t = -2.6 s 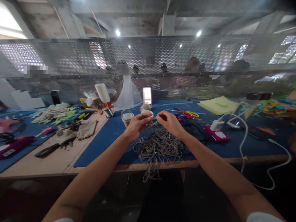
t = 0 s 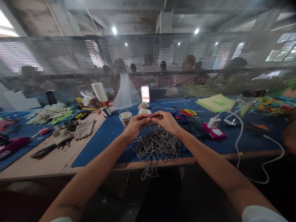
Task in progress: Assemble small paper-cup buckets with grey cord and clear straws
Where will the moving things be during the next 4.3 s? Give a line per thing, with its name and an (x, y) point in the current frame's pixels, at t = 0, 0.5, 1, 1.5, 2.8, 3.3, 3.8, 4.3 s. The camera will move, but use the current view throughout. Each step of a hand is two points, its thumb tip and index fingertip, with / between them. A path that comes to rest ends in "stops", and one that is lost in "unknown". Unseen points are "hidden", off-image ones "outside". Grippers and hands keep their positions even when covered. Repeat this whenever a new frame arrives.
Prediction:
left hand: (151, 119)/(151, 116) (150, 118)/(150, 115) (153, 121)/(153, 118) (154, 122)/(154, 118) (153, 121)/(153, 118) (154, 123)/(154, 122) stops
right hand: (152, 119)/(151, 118) (153, 116)/(152, 115) (154, 114)/(152, 115) (154, 113)/(153, 115) (154, 115)/(153, 115) (157, 111)/(156, 112) (156, 112)/(156, 113) (155, 113)/(154, 114)

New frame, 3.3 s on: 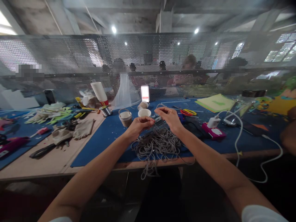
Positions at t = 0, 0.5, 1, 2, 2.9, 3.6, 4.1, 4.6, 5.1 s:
grey cord strand: (154, 115) (154, 114) (154, 115) (152, 117) (151, 118) (150, 118) (149, 116) (148, 112) (147, 111)
blue hot glue gun: (180, 116) (180, 116) (180, 116) (180, 116) (179, 115) (176, 111) (173, 97) (171, 99) (166, 108)
left hand: (154, 123)/(154, 122) (154, 122)/(154, 120) (154, 123)/(153, 122) (150, 118)/(149, 117) (149, 117)/(149, 117) (148, 117)/(148, 117) (148, 116)/(147, 116) stops
right hand: (157, 111)/(156, 112) (156, 111)/(155, 113) (155, 113)/(154, 114) (152, 119)/(151, 122) (179, 110)/(181, 111) (179, 112)/(182, 117) (178, 104)/(176, 105) (169, 108)/(167, 108) (162, 116)/(162, 117)

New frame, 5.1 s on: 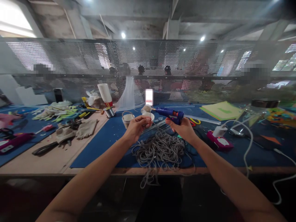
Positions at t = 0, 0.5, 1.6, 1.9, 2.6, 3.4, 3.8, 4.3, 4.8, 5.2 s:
blue hot glue gun: (172, 115) (168, 118) stops

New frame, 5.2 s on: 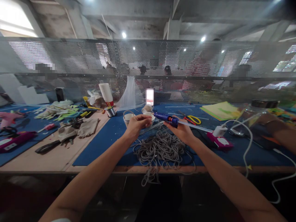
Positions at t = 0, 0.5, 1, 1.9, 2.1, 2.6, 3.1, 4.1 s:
blue hot glue gun: (168, 119) (168, 118) (173, 110) (177, 114) (177, 115) (177, 119) (181, 120) (181, 120)
right hand: (165, 124)/(169, 124) (165, 123)/(169, 123) (172, 116)/(173, 120) (177, 114)/(177, 121) (178, 116)/(182, 123) (177, 116)/(179, 116) (157, 116)/(155, 116) (156, 118)/(156, 120)

